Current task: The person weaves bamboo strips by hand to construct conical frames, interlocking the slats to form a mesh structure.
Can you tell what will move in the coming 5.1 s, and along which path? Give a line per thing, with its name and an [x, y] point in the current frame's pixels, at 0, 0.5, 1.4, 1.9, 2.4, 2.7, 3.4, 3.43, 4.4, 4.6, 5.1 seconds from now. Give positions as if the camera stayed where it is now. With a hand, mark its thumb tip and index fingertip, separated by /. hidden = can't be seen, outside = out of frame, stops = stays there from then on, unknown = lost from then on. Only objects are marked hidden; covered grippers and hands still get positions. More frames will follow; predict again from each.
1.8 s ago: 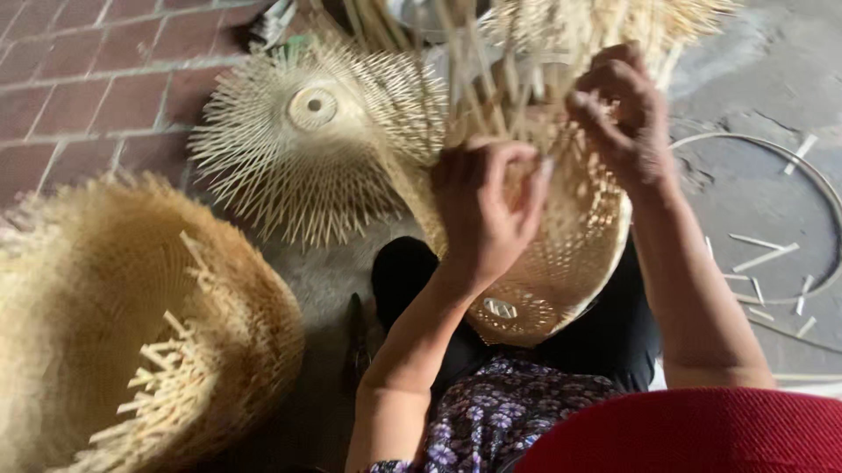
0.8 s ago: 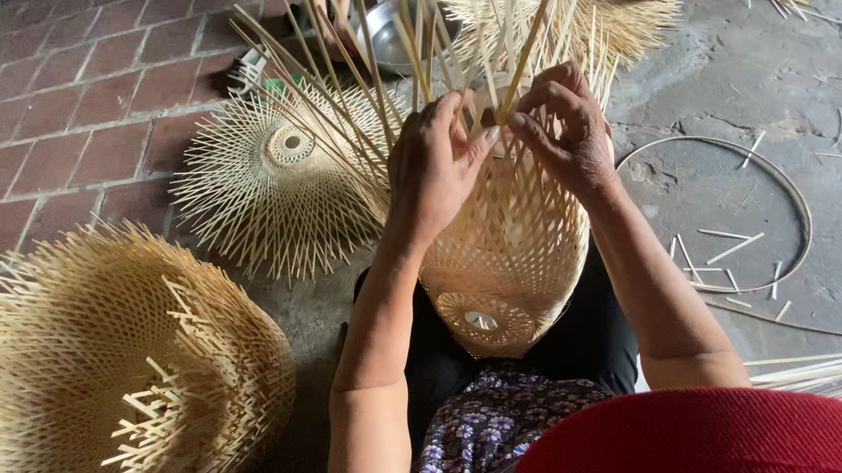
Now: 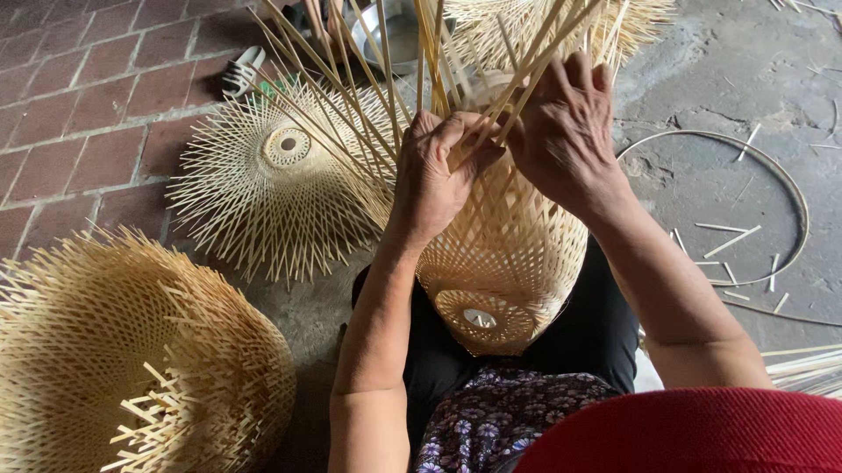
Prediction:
partly woven bamboo cone with long loose strips: [503, 217] [507, 219] [485, 210] [494, 213] [496, 212] [499, 210] [478, 203] [475, 202] [471, 196] [471, 196] [479, 205]
left hand: [501, 156]/[496, 135] [503, 153]/[497, 129] [479, 140]/[470, 122] [470, 149]/[461, 140] [455, 138]/[448, 122] [456, 141]/[447, 121] [428, 139]/[411, 110] [430, 136]/[413, 108] [408, 143]/[381, 113] [417, 147]/[392, 117] [416, 147]/[395, 125]
right hand: [505, 125]/[517, 108] [502, 132]/[515, 113] [487, 123]/[488, 102] [476, 120]/[493, 90] [472, 126]/[476, 112] [461, 123]/[469, 102] [470, 108]/[475, 97] [471, 109]/[475, 98] [480, 94]/[485, 86] [477, 98]/[478, 89] [469, 107]/[472, 98]

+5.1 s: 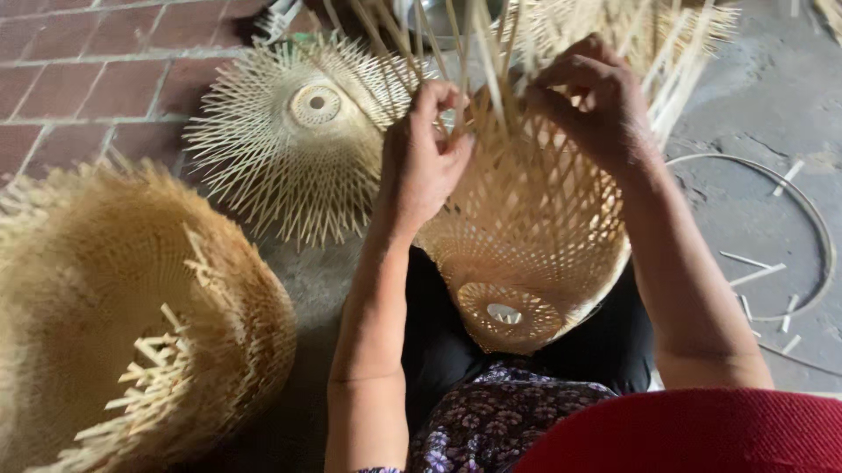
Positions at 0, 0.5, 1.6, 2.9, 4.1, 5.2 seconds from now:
partly woven bamboo cone with long loose strips: [524, 200] [527, 191] [521, 194] [536, 223] [540, 218] [525, 201]
left hand: [472, 129]/[458, 100] [484, 121]/[442, 48] [496, 131]/[478, 87] [493, 131]/[502, 121] [498, 137]/[494, 132] [496, 131]/[487, 100]
right hand: [533, 96]/[538, 87] [544, 90]/[547, 78] [542, 90]/[548, 82] [510, 109]/[525, 101] [505, 75]/[522, 91] [526, 62]/[534, 53]

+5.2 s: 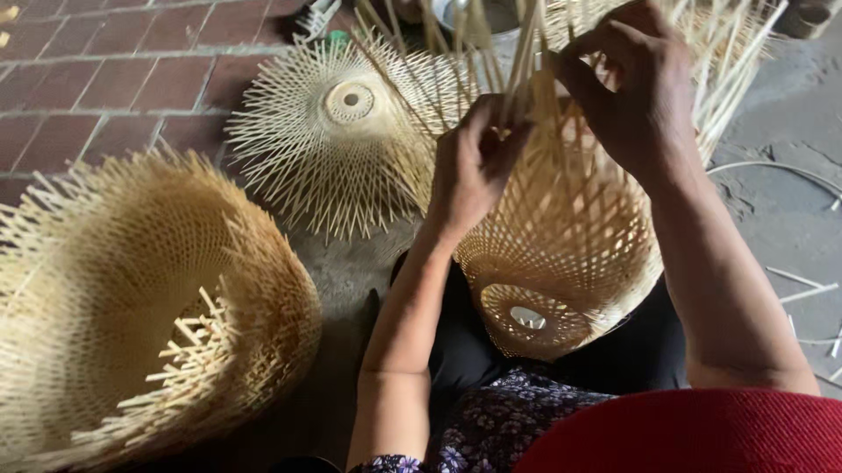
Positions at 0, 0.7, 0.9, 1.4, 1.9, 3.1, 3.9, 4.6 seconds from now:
partly woven bamboo cone with long loose strips: [555, 204] [556, 202] [554, 200] [556, 195] [547, 194] [541, 187] [536, 186] [531, 189]
left hand: [528, 133]/[520, 102] [535, 119]/[534, 103] [531, 115]/[533, 101] [532, 118]/[536, 101] [535, 115]/[535, 106] [528, 113]/[529, 104] [498, 125]/[478, 107] [506, 119]/[506, 114]
right hand: [562, 65]/[571, 56] [569, 57]/[559, 55] [549, 66]/[555, 63] [556, 70]/[585, 62] [570, 67]/[568, 52] [559, 83]/[590, 54] [555, 80]/[555, 67] [535, 80]/[553, 63]

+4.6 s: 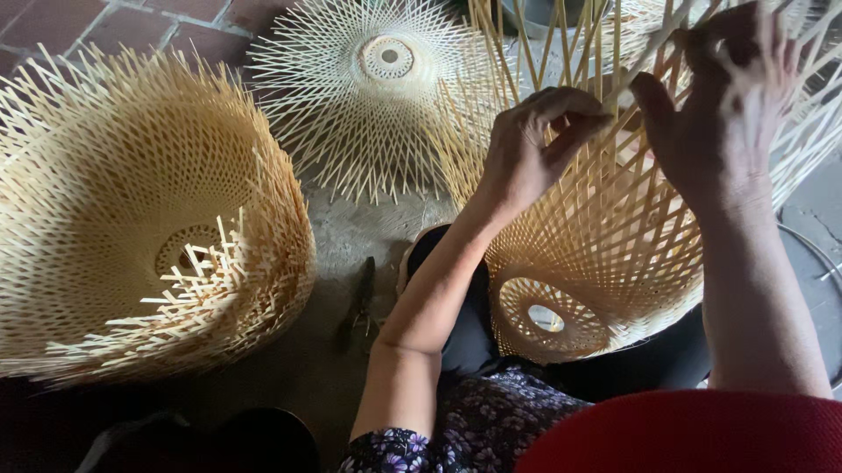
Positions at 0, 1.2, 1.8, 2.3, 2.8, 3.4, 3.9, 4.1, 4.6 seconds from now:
partly woven bamboo cone with long loose strips: [599, 204] [589, 198] [634, 218] [693, 233] [691, 246] [684, 243] [690, 251] [712, 254] [717, 255]
left hand: [597, 124]/[598, 119] [535, 122]/[523, 95] [718, 189]/[722, 176] [747, 211]/[746, 201] [749, 269]/[769, 236] [760, 249]/[759, 236] [757, 272]/[778, 241] [748, 253]/[772, 232] [743, 240]/[736, 227]
right hand: [639, 92]/[664, 78] [629, 104]/[641, 96] [784, 168]/[791, 184] [818, 188]/[803, 187] [773, 185]/[773, 211] [807, 183]/[786, 202] [781, 192]/[774, 207] [809, 196]/[825, 189] outside

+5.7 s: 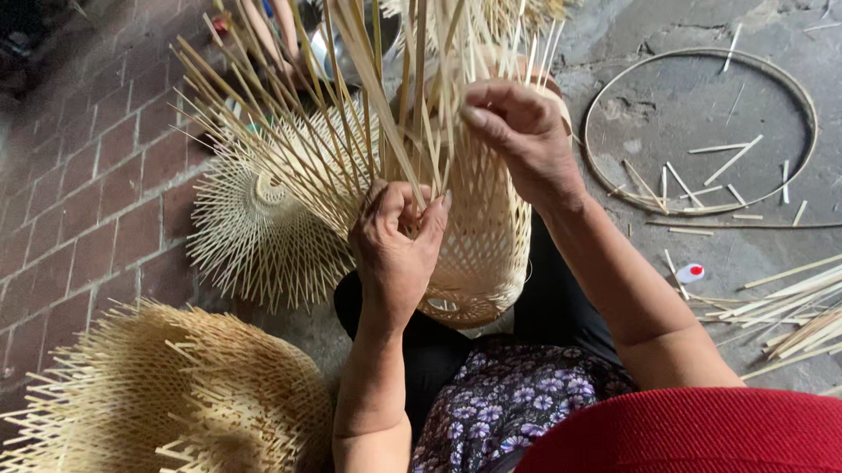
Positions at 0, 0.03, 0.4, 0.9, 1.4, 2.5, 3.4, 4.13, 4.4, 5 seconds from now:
partly woven bamboo cone with long loose strips: [447, 210] [446, 213] [447, 219] [440, 220] [441, 216] [430, 215] [436, 207] [421, 204] [423, 212] [433, 234]
left hand: [445, 196]/[423, 205] [444, 197]/[423, 205] [447, 199]/[428, 206] [447, 198]/[433, 202] [445, 205]/[427, 205] [463, 220]/[432, 182] [389, 161]/[354, 128] [371, 146]/[367, 136] [363, 176]/[354, 163] [409, 234]/[390, 228]
right hand: [478, 113]/[469, 97] [480, 111]/[470, 97] [496, 80]/[466, 69] [498, 94]/[481, 84] [494, 89]/[503, 101] [505, 77]/[506, 91] [504, 79]/[505, 95] [513, 61]/[516, 80] [511, 70]/[508, 59] [478, 93]/[473, 81]

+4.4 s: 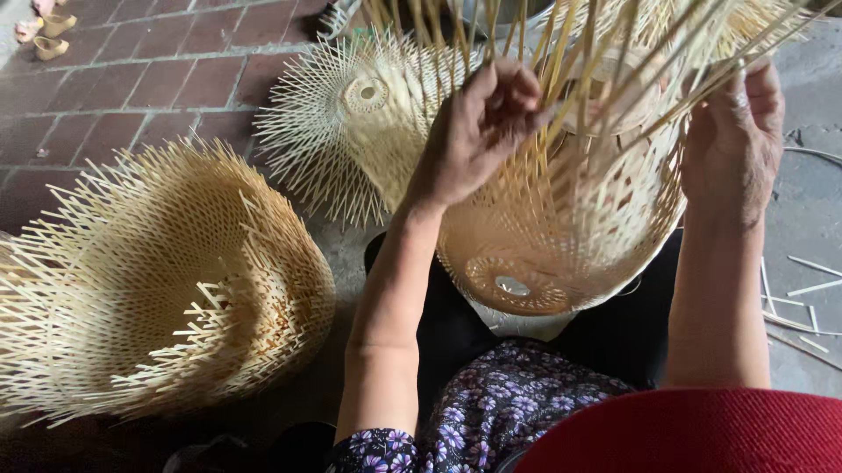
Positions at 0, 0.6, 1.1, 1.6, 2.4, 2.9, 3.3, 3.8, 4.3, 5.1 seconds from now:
partly woven bamboo cone with long loose strips: [559, 184] [557, 210] [584, 209] [585, 205] [584, 201] [591, 201] [581, 197] [598, 206] [597, 207] [579, 203]
left hand: [540, 119]/[537, 101] [579, 192]/[567, 177] [626, 169]/[657, 89] [618, 158]/[639, 76] [618, 145]/[648, 112] [625, 163]/[643, 146] [626, 172]/[646, 94] [652, 173]/[660, 164] [650, 159]/[662, 143] [640, 164]/[649, 133]
right hand: [728, 83]/[731, 70] [659, 95]/[661, 80] [680, 95]/[669, 98] [680, 90]/[665, 94] [689, 87]/[679, 102] [700, 89]/[689, 106] [697, 95]/[688, 107] [690, 99]/[684, 110] [681, 91]/[725, 70] [682, 109]/[703, 106]

